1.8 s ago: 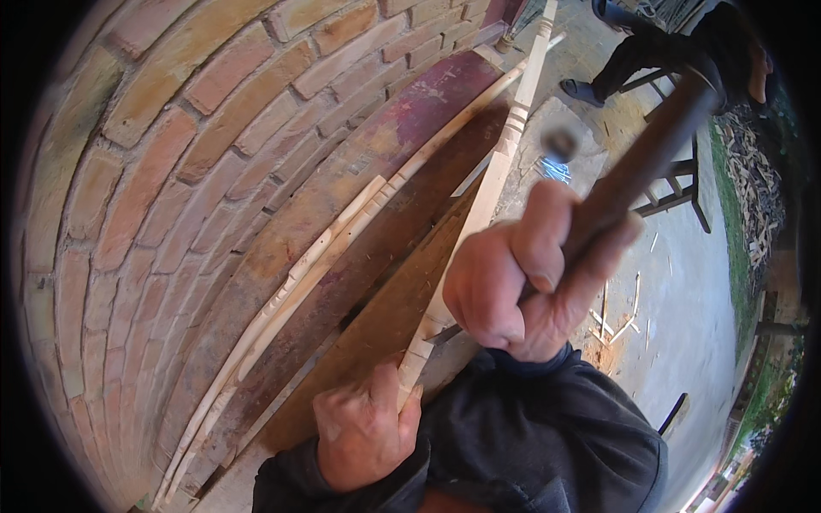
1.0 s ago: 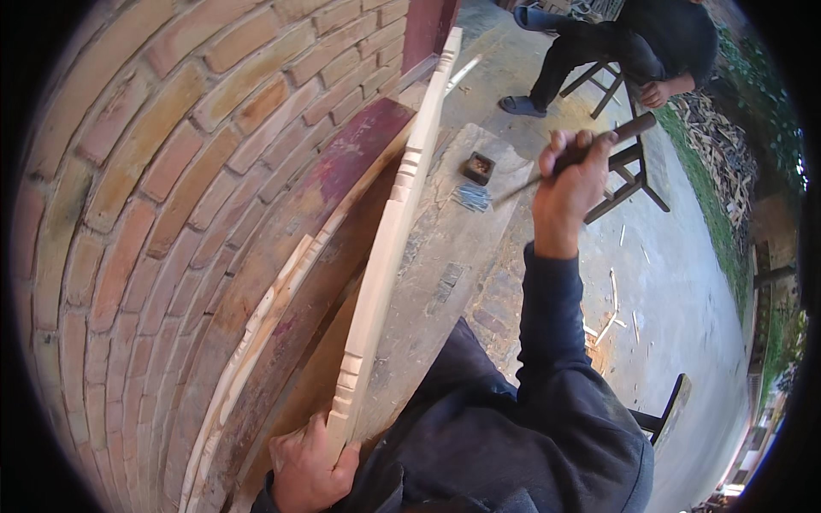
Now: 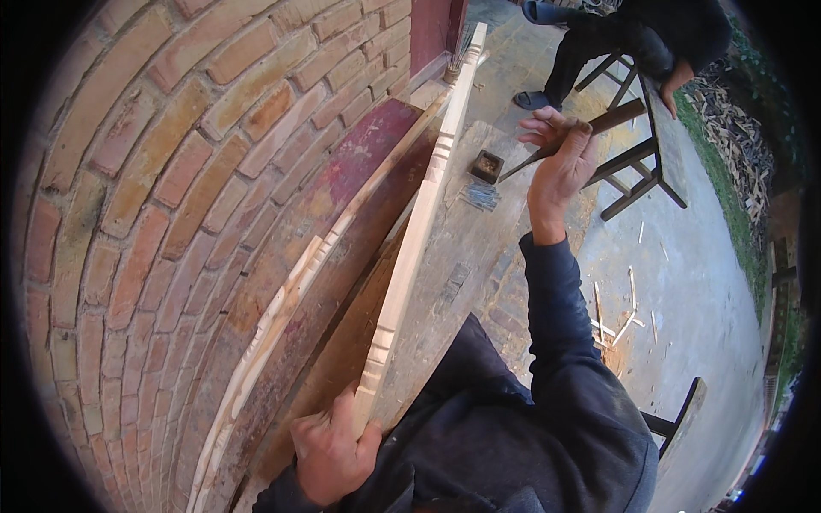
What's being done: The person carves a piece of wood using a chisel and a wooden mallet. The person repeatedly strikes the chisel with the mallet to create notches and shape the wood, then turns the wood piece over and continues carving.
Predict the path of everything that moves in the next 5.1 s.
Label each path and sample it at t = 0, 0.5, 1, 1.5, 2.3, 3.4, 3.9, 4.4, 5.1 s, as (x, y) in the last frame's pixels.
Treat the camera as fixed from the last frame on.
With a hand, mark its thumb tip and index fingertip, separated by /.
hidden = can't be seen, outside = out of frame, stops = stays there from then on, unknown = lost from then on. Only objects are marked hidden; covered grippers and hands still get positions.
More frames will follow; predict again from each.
chisel with dark wooden handle: (573, 139) (527, 150) (348, 189) (349, 191) (350, 192) (360, 178) (353, 185) (350, 200) (368, 184)
pale wooden board with notched edge: (409, 250) (432, 228) (433, 227) stops
left hand: (375, 423)/(360, 392) (394, 388)/(377, 369) (396, 402)/(376, 387) (395, 403)/(375, 385) stops
right hand: (586, 125)/(562, 121) (568, 99)/(506, 109) (345, 118)/(310, 165) (345, 123)/(314, 169) (347, 120)/(319, 174) (370, 103)/(344, 163) (358, 114)/(333, 177) (358, 112)/(337, 189) (383, 101)/(349, 169)

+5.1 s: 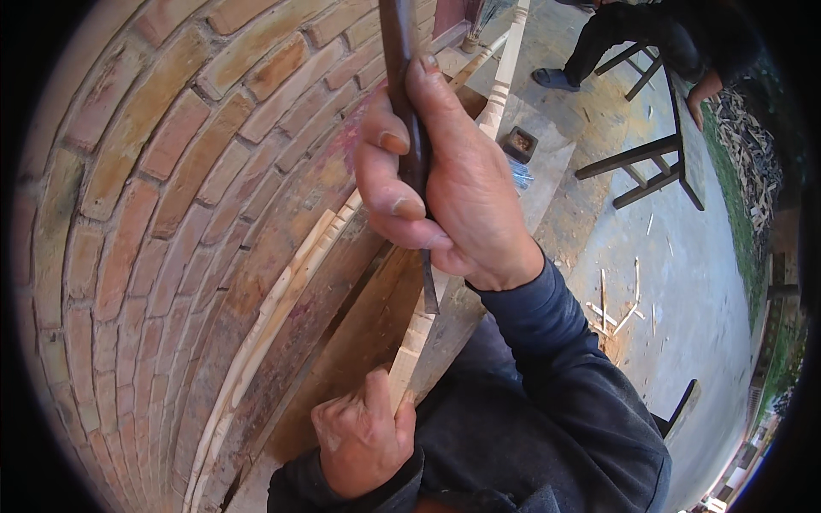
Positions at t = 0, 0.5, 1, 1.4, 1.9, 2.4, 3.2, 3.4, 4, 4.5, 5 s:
chisel with dark wooden handle: (413, 160) (398, 165) (395, 181) (438, 165) (487, 157) (446, 164) (438, 174) (471, 170) (568, 187) (582, 202) (550, 202)
pale wooden board with notched edge: (467, 203) (466, 200) (465, 198) (460, 202) (441, 248) (466, 202) (463, 202) (462, 208) (461, 202) (462, 195) (455, 232)
right hand: (438, 58)/(389, 140) (418, 62)/(372, 149) (407, 61)/(369, 165) (482, 76)/(410, 175) (538, 80)/(463, 152) (489, 70)/(431, 160) (491, 73)/(413, 191) (526, 91)/(433, 192) (625, 128)/(565, 186) (611, 146)/(584, 177) (572, 143)/(554, 175)

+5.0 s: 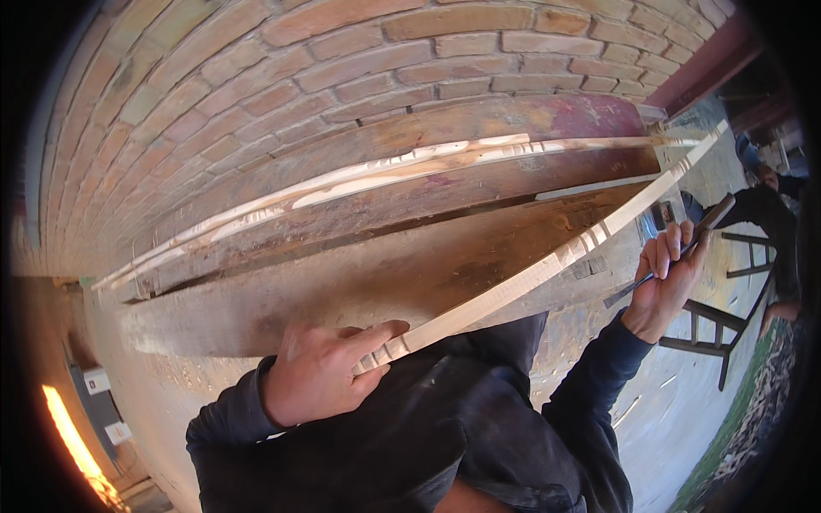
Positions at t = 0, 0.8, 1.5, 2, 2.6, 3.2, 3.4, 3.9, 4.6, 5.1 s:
chisel with dark wooden handle: (672, 256) (643, 262) (665, 233) (671, 221) (723, 271) (714, 321) (704, 333) (689, 373) (703, 428) (724, 416)
pale wooden board with notched edge: (635, 208) (623, 199) (612, 201) (631, 226) (691, 240) (719, 290) (716, 299) (689, 346) (672, 357) (668, 352)
left hand: (383, 368)/(399, 329) (337, 377)/(323, 355) (311, 362)/(293, 332) (300, 346)/(298, 315) (314, 333)/(330, 303) (429, 320)/(461, 299) (485, 335)/(518, 316) (460, 382)/(482, 357) (450, 396)/(464, 373) (458, 395)/(468, 377)
right hand: (708, 231)/(688, 239) (652, 237)/(641, 227) (670, 196)/(652, 208) (664, 186)/(653, 207) (723, 249)/(718, 247) (723, 300)/(711, 295) (712, 311)/(704, 299) (695, 356)/(680, 357) (717, 421)/(694, 403) (736, 438)/(727, 409)

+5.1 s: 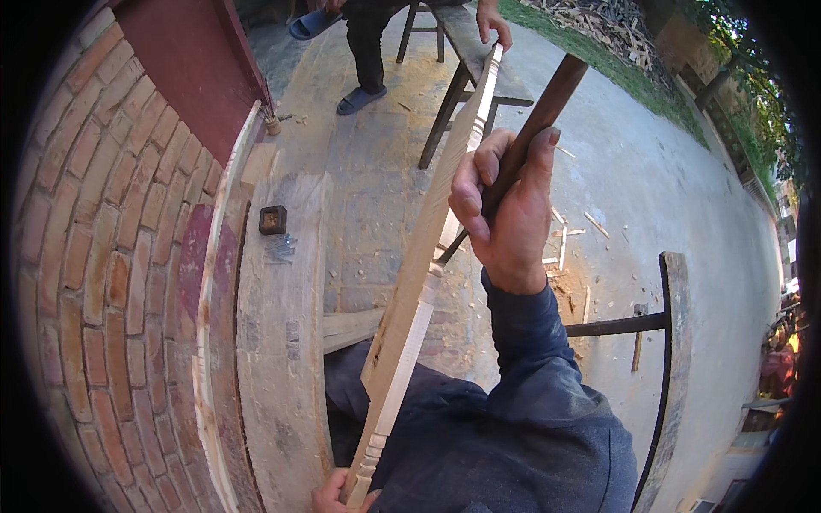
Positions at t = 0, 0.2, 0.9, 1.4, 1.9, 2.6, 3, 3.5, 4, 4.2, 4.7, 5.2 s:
chisel with dark wooden handle: (505, 173) (502, 172) (489, 167) (510, 177) (505, 270) (355, 364) (365, 418) (361, 430) (391, 275) (389, 271) (377, 279) (380, 284)
pale wooden board with notched edge: (434, 218) (434, 219) (431, 224) (441, 211) (444, 205) (444, 210) (442, 194) (401, 167) (387, 161) (386, 158) (371, 168) (300, 252)
left hand: (376, 488)/(362, 476) (377, 489)/(362, 475) (379, 489)/(362, 474) (379, 483)/(365, 472) (379, 479)/(369, 473) (381, 477)/(367, 467) (365, 474)/(353, 458) (260, 461)/(265, 442) (201, 415)/(217, 401) (199, 407)/(214, 395) (225, 418)/(218, 392) (237, 414)/(226, 380)
right hand: (563, 132)/(492, 170) (553, 128)/(487, 166) (537, 131)/(475, 175) (554, 124)/(509, 167) (516, 285)/(480, 272) (335, 386)/(369, 345) (337, 435)/(352, 429) (328, 430)/(361, 419) (364, 265)/(351, 270) (367, 258)/(352, 267) (353, 267)/(339, 280) (359, 269)/(343, 285)

